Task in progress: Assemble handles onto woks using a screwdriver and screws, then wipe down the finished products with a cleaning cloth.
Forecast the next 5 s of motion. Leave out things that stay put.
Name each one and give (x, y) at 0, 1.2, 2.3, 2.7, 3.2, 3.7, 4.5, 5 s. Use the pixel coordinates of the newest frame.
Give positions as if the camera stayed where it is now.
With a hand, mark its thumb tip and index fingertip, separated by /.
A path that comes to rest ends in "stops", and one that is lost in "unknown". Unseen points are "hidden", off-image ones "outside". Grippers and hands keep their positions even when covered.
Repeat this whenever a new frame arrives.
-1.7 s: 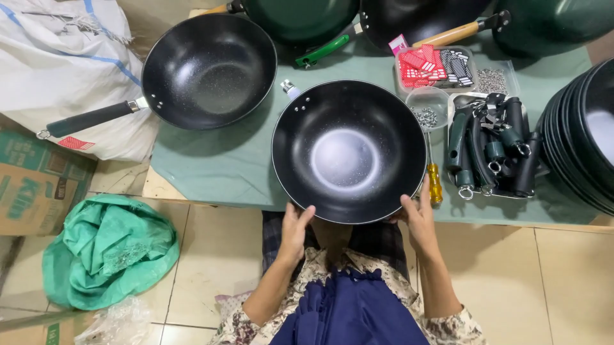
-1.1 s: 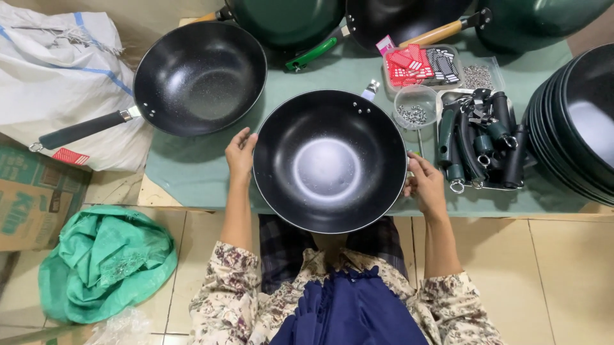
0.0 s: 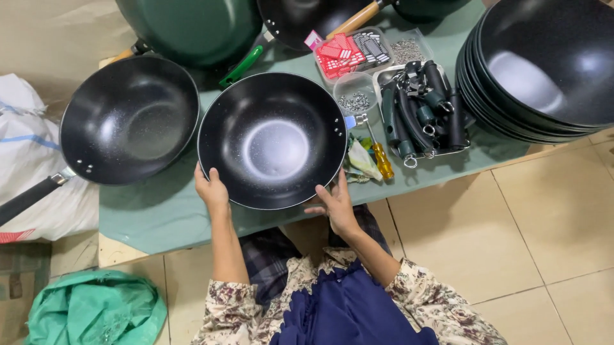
black wok with metal handle bracket: (272, 141) (277, 152) (291, 135) (283, 143) (283, 143) (283, 143) (286, 148) (287, 149)
black tubular handle grip: (457, 119) (470, 134) (425, 177) (428, 193) (402, 213) (395, 194) (419, 188) (425, 174)
left hand: (215, 169)/(202, 160) (437, 167)/(442, 152) (330, 182)/(346, 177) (343, 184)/(350, 178) (369, 203)/(386, 206) (334, 185)/(356, 182) (361, 164)/(367, 159) (365, 162)/(371, 164)
right hand: (319, 184)/(342, 163) (457, 152)/(478, 139) (448, 193)/(440, 181) (444, 200)/(433, 189) (411, 217)/(445, 193) (432, 201)/(432, 185) (449, 201)/(449, 188) (455, 186)/(464, 185)

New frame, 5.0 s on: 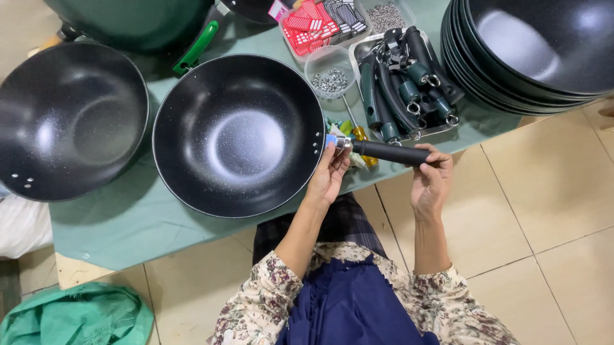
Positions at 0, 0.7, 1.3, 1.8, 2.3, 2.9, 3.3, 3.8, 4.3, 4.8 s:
black wok with metal handle bracket: (239, 136) (238, 126) (239, 122) (239, 122) (234, 123) (231, 129) (224, 132) (224, 131) (225, 130) (231, 126)
black tubular handle grip: (390, 152) (382, 128) (384, 136) (394, 143) (382, 142) (379, 147) (370, 150) (358, 147) (356, 145) (374, 137)
left hand: (332, 143)/(338, 144) (331, 140)/(334, 143) (331, 142)/(333, 144) (330, 139)/(332, 140) (327, 135)/(330, 136) (329, 136)/(332, 138) (328, 136)/(331, 139) (328, 137)/(331, 140) (327, 137)/(332, 140) (351, 142)/(352, 141)
right hand: (422, 164)/(431, 161) (416, 146)/(427, 146) (409, 149)/(411, 140) (424, 152)/(408, 143) (413, 152)/(409, 144) (409, 146)/(414, 137) (405, 143)/(415, 135) (394, 137)/(400, 132) (391, 137)/(406, 128) (406, 141)/(406, 127)

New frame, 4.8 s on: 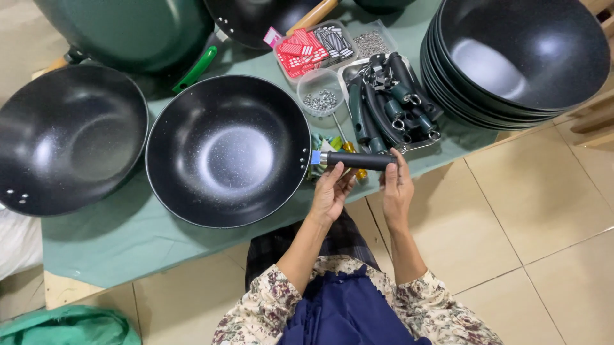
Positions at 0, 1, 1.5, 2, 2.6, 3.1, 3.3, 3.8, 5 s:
black wok with metal handle bracket: (228, 151) (236, 141) (236, 141) (236, 141) (236, 141) (236, 141) (236, 141) (236, 141) (230, 141)
black tubular handle grip: (361, 161) (369, 149) (369, 149) (369, 149) (369, 149) (369, 149) (369, 149) (369, 149) (359, 150)
green end cap with ring bolt: (424, 122) (413, 102) (433, 115) (433, 132) (413, 163) (374, 185) (371, 182) (405, 182) (457, 180)
left hand: (341, 164)/(342, 163) (350, 172)/(350, 163) (359, 179)/(360, 170) (380, 207)/(387, 206) (386, 175)/(386, 152) (374, 171)/(382, 162) (364, 168)/(371, 157) (388, 184)/(390, 165) (347, 154)/(353, 156)
right hand: (393, 163)/(392, 150) (426, 104)/(422, 94) (454, 126)/(452, 116) (445, 145)/(445, 135) (416, 171)/(414, 164) (381, 188)/(381, 183) (383, 188)/(379, 180) (424, 187)/(419, 177) (475, 179)/(473, 175)

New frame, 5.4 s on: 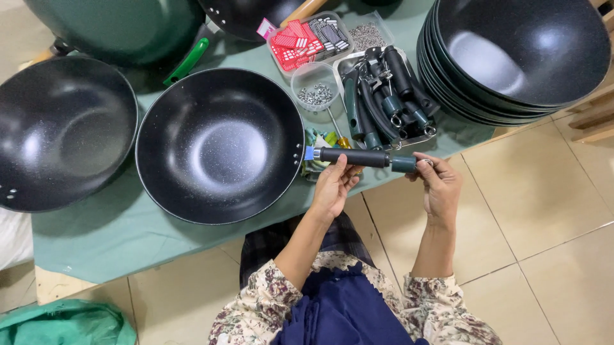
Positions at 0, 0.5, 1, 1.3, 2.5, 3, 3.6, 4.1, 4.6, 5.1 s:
black tubular handle grip: (354, 157) (348, 158) (344, 160) (344, 160) (349, 159) (347, 158) (346, 156) (346, 158) (344, 160) (342, 162)
green end cap with ring bolt: (404, 165) (400, 162) (400, 162) (399, 163) (395, 160) (395, 162) stops
left hand: (343, 155)/(352, 164) (341, 155)/(351, 163) (341, 155)/(352, 164) (341, 154)/(353, 162) (320, 152)/(330, 152) (383, 161)/(382, 160) stops
right hand: (421, 162)/(420, 154) (417, 158)/(416, 150) (416, 158)/(414, 151) (415, 160)/(414, 151) (402, 165)/(404, 158) (418, 163)/(421, 145) (416, 167)/(423, 151) (419, 163)/(420, 158) (411, 158)/(414, 150) (406, 167)/(409, 155)

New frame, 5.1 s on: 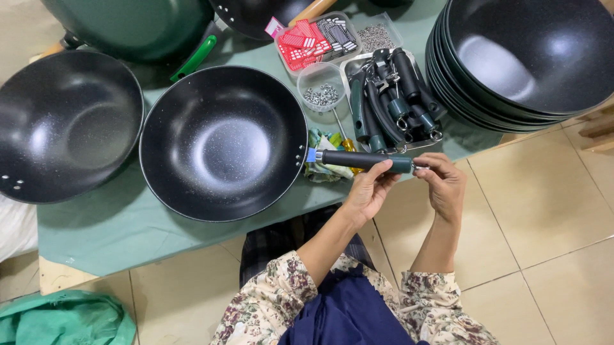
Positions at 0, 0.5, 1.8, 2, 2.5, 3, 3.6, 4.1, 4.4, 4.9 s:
right hand: (416, 168)/(420, 156) (417, 171)/(423, 154) (421, 159)/(422, 154) (411, 171)/(422, 149) (420, 153)/(424, 148) (408, 174)/(416, 160) (409, 176)/(420, 154) (423, 158)/(415, 176) (415, 176)/(424, 158) (412, 174)/(417, 156)

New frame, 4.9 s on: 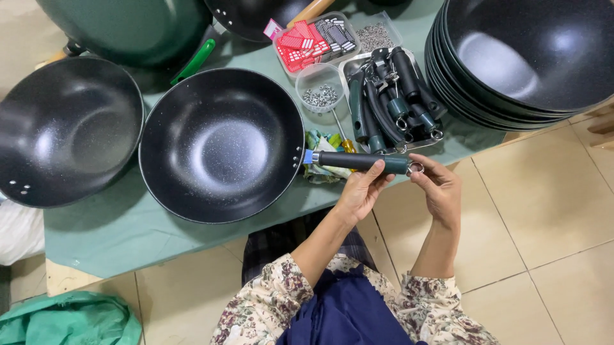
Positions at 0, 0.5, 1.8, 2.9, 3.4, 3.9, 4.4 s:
left hand: (382, 160)/(385, 164) (382, 161)/(385, 165) (359, 157)/(367, 165) (308, 152)/(317, 146) (309, 152)/(317, 146) (308, 149)/(317, 144) (308, 147)/(317, 142)
right hand: (412, 173)/(417, 156) (418, 157)/(417, 155) (408, 163)/(411, 161) (414, 175)/(423, 154) (415, 171)/(417, 155) (416, 156)/(415, 165) (416, 151)/(418, 168)

